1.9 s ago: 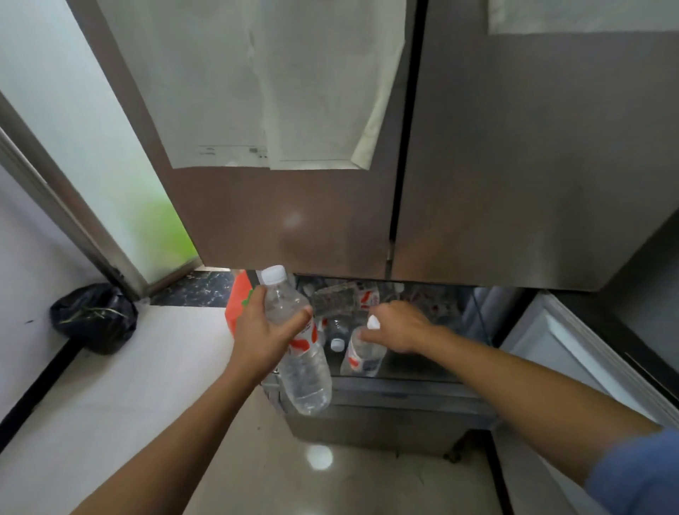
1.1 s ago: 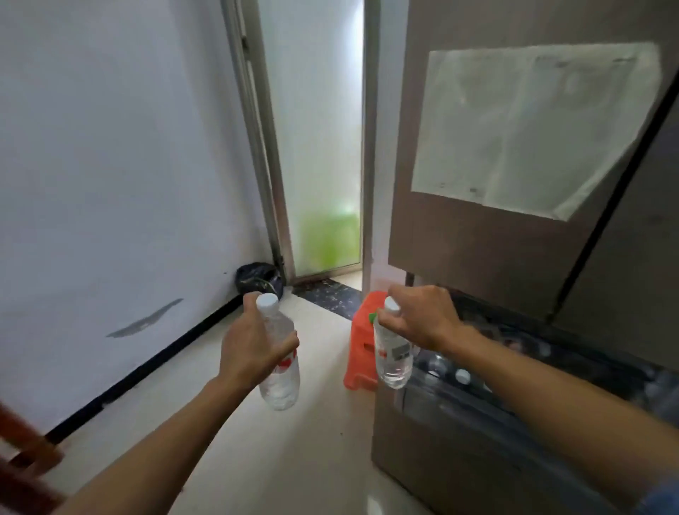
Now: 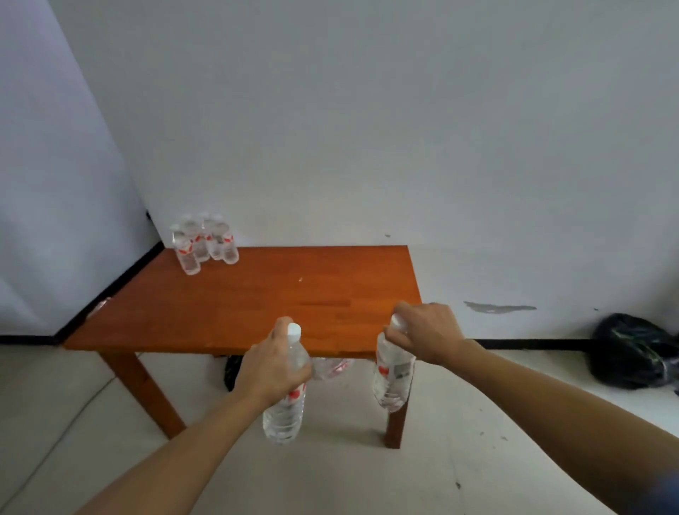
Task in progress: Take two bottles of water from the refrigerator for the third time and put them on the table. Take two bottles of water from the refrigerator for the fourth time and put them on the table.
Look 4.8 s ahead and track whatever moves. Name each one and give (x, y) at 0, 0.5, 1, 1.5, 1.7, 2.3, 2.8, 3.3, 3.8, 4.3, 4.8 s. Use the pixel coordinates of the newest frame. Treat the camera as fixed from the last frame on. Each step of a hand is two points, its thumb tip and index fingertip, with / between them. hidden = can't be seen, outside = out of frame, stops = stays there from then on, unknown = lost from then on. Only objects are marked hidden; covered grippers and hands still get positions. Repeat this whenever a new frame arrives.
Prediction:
clear water bottle with red label: (285, 388) (257, 275) (220, 248) (205, 238) (202, 238) (197, 232) hidden hidden hidden hidden hidden
clear water bottle with red label: (394, 366) (325, 282) (282, 260) (253, 243) (251, 246) (249, 247) (249, 247) hidden hidden hidden hidden
left hand: (310, 357)/(292, 324) (259, 260)/(245, 251) (230, 235)/(222, 235) (212, 230)/(209, 223) (209, 231)/(204, 225) (221, 207)/(220, 209) (321, 259)/(324, 258) (551, 400)/(550, 395) outside unknown
right hand: (383, 322)/(401, 316) (309, 251)/(322, 249) (265, 228)/(277, 228) (237, 216)/(248, 215) (234, 220)/(244, 218) (246, 212)/(253, 207) (349, 266)/(364, 261) (635, 498)/outside unknown

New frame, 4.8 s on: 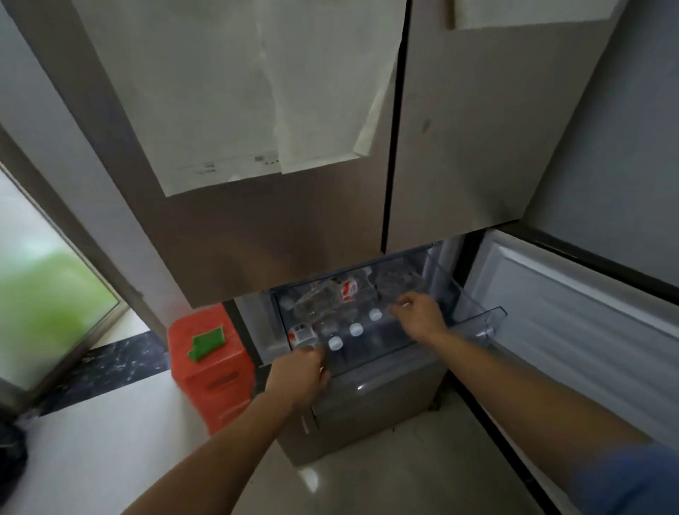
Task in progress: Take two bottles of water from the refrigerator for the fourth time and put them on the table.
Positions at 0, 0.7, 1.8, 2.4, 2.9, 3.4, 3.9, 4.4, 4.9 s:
clear water bottle with red label: (395, 287) (397, 287) (380, 358) (369, 412) (364, 413) (372, 400) (377, 422) (340, 494) hidden
clear water bottle with red label: (331, 295) (331, 295) (331, 295) (322, 299) (338, 305) (379, 323) (367, 345) (392, 326) outside
left hand: (329, 364)/(322, 363) (335, 358)/(328, 372) (304, 358)/(317, 368) (290, 397)/(301, 418) (291, 382)/(295, 408) (304, 364)/(304, 384) (311, 385)/(309, 409) (276, 422)/(259, 446) unknown
right hand: (390, 307)/(394, 312) (386, 276)/(388, 282) (392, 304)/(392, 315) (318, 292)/(315, 301) (330, 294)/(332, 304) (369, 331)/(374, 314) (351, 349)/(346, 338) (371, 320)/(369, 302) outside

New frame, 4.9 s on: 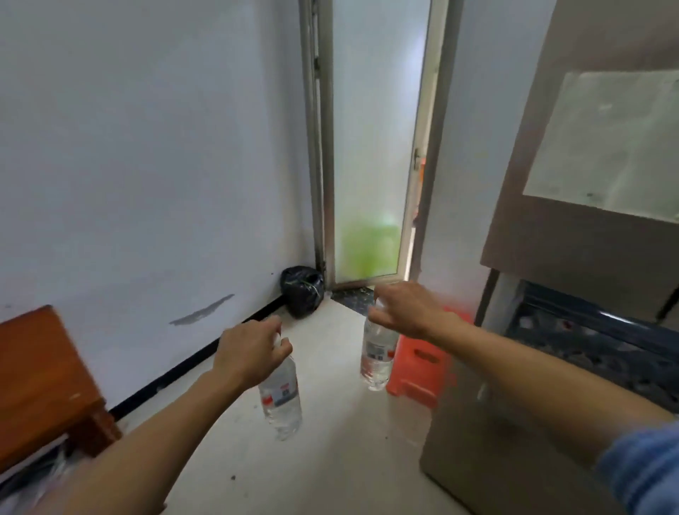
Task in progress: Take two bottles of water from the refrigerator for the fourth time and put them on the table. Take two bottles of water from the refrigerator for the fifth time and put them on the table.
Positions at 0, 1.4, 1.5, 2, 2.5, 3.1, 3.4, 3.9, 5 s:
clear water bottle with red label: (279, 391) outside outside outside outside outside hidden hidden hidden
clear water bottle with red label: (379, 348) outside outside outside outside outside outside hidden hidden
left hand: (292, 332)/(277, 334) outside outside outside outside outside outside (18, 446)/(30, 435) (440, 381)/(434, 376)
right hand: (367, 306)/(380, 300) outside outside outside outside outside outside (68, 489)/(106, 464) (540, 437)/(565, 435)

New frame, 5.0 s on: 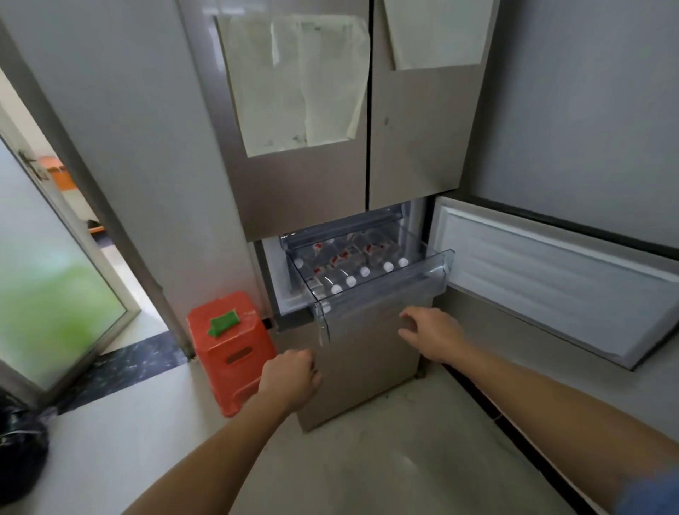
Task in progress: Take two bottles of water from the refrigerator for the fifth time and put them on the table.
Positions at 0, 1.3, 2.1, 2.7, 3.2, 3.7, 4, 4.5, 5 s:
clear water bottle with red label: (317, 290) (319, 282) (357, 253) (395, 241) (395, 238) (394, 236) (385, 232) (319, 434) hidden
clear water bottle with red label: (329, 277) (329, 277) (329, 277) (329, 275) (325, 270) (335, 269) (325, 263) outside hidden
left hand: (320, 368)/(310, 369) (316, 298)/(319, 315) (317, 286)/(313, 296) (345, 279)/(341, 291) (333, 275)/(337, 282) (326, 240)/(319, 248) (308, 238)/(297, 250) outside unknown
right hand: (398, 330)/(400, 315) (314, 302)/(318, 305) (353, 245)/(364, 250) (391, 237)/(397, 238) (382, 239)/(392, 240) (373, 231)/(376, 227) (357, 215)/(364, 214) (242, 415)/(242, 389) unknown

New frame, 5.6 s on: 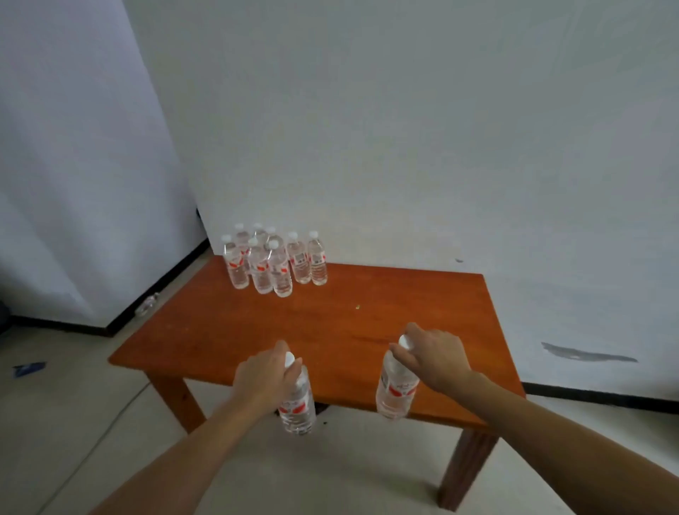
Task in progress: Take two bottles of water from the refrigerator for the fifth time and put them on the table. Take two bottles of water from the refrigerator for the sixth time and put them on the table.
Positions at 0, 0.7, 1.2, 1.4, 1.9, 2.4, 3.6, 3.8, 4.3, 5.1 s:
clear water bottle with red label: (398, 380) (306, 287) (299, 271) stops
clear water bottle with red label: (296, 396) (238, 309) (232, 285) (233, 284) (225, 279) stops
left hand: (301, 353)/(288, 359) (236, 270)/(230, 272) (228, 249)/(227, 247) (229, 246)/(232, 241) (279, 235)/(278, 238) (416, 392)/(412, 384) unknown
right hand: (389, 340)/(408, 339) (293, 255)/(305, 252) (286, 241)/(295, 238) (288, 242)/(297, 239) (322, 247)/(336, 245) (473, 486)/(514, 494) unknown

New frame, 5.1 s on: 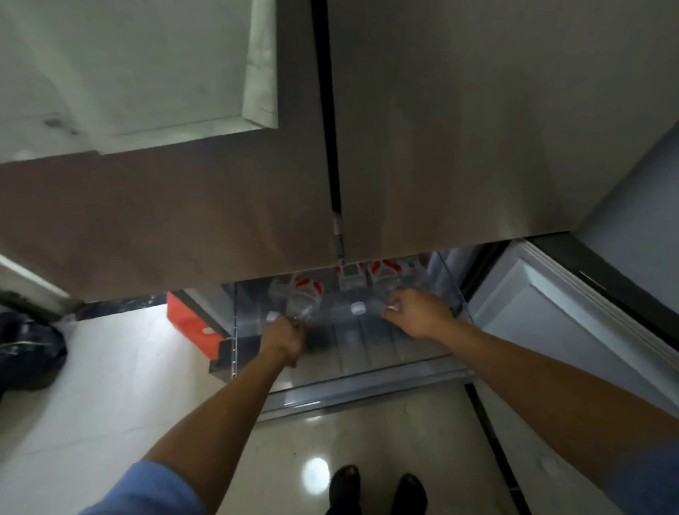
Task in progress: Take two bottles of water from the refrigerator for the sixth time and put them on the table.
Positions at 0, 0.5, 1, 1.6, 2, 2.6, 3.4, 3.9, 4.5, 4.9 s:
clear water bottle with red label: (303, 301) (287, 324) (294, 315) (278, 416) outside hidden hidden hidden hidden hidden
clear water bottle with red label: (353, 285) (354, 288) (370, 277) (402, 360) outside hidden hidden hidden hidden hidden
left hand: (302, 324)/(299, 337) (269, 334)/(259, 324) (290, 309)/(270, 303) (246, 387)/(220, 381) outside unknown
right hand: (383, 309)/(391, 312) (346, 299)/(350, 306) (378, 282)/(385, 297) (423, 313)/(434, 301) outside unknown

